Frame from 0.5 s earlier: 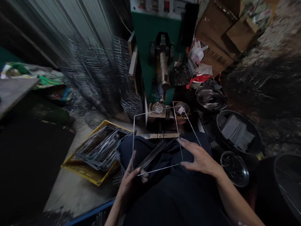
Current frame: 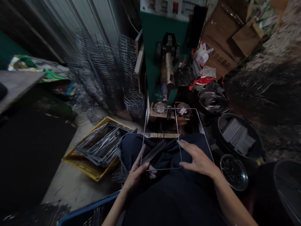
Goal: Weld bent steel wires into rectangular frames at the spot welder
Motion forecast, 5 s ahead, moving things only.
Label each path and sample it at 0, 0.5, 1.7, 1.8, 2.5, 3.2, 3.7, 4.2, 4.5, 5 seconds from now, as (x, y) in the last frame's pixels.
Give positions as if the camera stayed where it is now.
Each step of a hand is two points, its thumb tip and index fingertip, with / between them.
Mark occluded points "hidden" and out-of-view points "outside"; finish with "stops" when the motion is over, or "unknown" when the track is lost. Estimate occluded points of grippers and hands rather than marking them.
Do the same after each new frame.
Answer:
rectangular steel wire frame: (174, 137) (173, 137) (174, 136) (170, 134) (170, 133) (170, 131) (170, 127) (172, 127) (167, 110) (161, 86)
straight steel cross wire: (178, 134) (175, 135) (168, 139) (173, 135) (172, 133) (172, 130) (173, 129) (174, 128) (169, 109) (161, 85)
left hand: (149, 162)/(143, 148) (148, 161)/(142, 148) (149, 161)/(142, 147) (147, 160)/(140, 147) (148, 160)/(140, 147) (148, 158)/(140, 145) (152, 159)/(142, 144) (152, 160)/(143, 145) (150, 133)/(143, 121) (145, 102)/(139, 95)
right hand: (181, 163)/(178, 141) (179, 164)/(175, 142) (176, 172)/(169, 146) (178, 166)/(173, 143) (178, 165)/(172, 144) (179, 162)/(173, 142) (180, 161)/(174, 141) (181, 161)/(174, 142) (174, 133)/(173, 118) (170, 102)/(171, 93)

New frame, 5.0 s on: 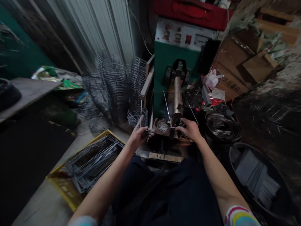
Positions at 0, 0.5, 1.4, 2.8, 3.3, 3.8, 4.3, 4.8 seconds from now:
rectangular steel wire frame: (167, 110) (168, 109) (181, 160) (178, 150) (173, 142) (171, 139) (170, 135) (169, 134)
straight steel cross wire: (167, 109) (168, 109) (173, 169) hidden hidden hidden hidden hidden
small metal piece: hidden hidden hidden hidden (225, 190) (174, 139) (170, 134) (171, 132)
right hand: (176, 128)/(178, 118) (179, 125)/(181, 117) (240, 197)/(232, 189) (250, 215)/(254, 225) (223, 187)/(223, 189) (174, 137)/(174, 141) (171, 134)/(172, 137) (172, 133)/(173, 136)

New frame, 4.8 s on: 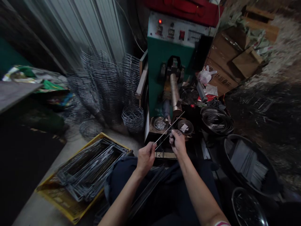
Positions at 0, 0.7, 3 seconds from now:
left hand: (155, 144)/(157, 148) (156, 142)/(157, 146) (98, 189)/(99, 193)
right hand: (172, 130)/(173, 133) (171, 128)/(173, 131) (182, 174)/(181, 171)

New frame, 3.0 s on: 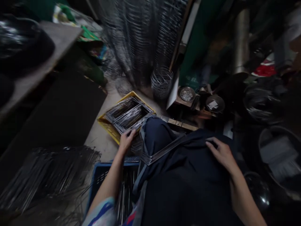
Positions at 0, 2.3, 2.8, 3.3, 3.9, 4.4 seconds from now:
rectangular steel wire frame: hidden (180, 141) (184, 129) (223, 132) (210, 159) (199, 137)
left hand: (136, 131)/(136, 134) (171, 147)/(169, 144) (169, 123)/(164, 126) (206, 129)/(205, 130) (176, 161)/(174, 148) (170, 163)/(161, 144)

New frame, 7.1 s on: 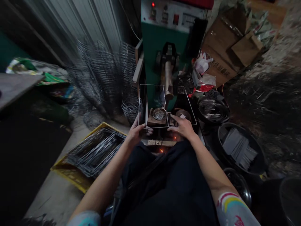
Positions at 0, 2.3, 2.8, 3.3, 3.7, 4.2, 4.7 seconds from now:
rectangular steel wire frame: (165, 105) (176, 126) (180, 128) (171, 122) (172, 122) (169, 121) (166, 118)
small metal piece: hidden hidden hidden (221, 150) (198, 139) (181, 136) (169, 119)
left hand: (146, 126)/(140, 115) (162, 131)/(162, 130) (165, 132)/(164, 132) (159, 127)/(158, 130) (165, 121)/(164, 124) (158, 124)/(156, 129) (153, 126)/(153, 130)
right hand: (169, 128)/(171, 115) (227, 180)/(227, 178) unknown

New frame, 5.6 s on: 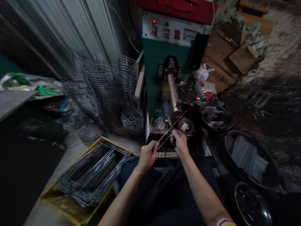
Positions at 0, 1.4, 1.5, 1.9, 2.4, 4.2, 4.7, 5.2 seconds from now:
rectangular steel wire frame: (171, 131) (173, 131) (174, 131) (134, 150) (90, 177) hidden hidden hidden
rectangular steel wire frame: hidden hidden hidden hidden hidden (175, 150) (175, 163) (176, 182)
left hand: (158, 144)/(159, 147) (160, 134)/(159, 139) (161, 134)/(161, 138) (125, 156)/(125, 159) (67, 194)/(72, 192) (159, 152)/(161, 153) unknown
right hand: (173, 130)/(173, 134) (178, 128)/(177, 134) (179, 136)/(179, 141) (170, 182)/(171, 183) (169, 183)/(169, 183) (235, 155)/(239, 156) unknown

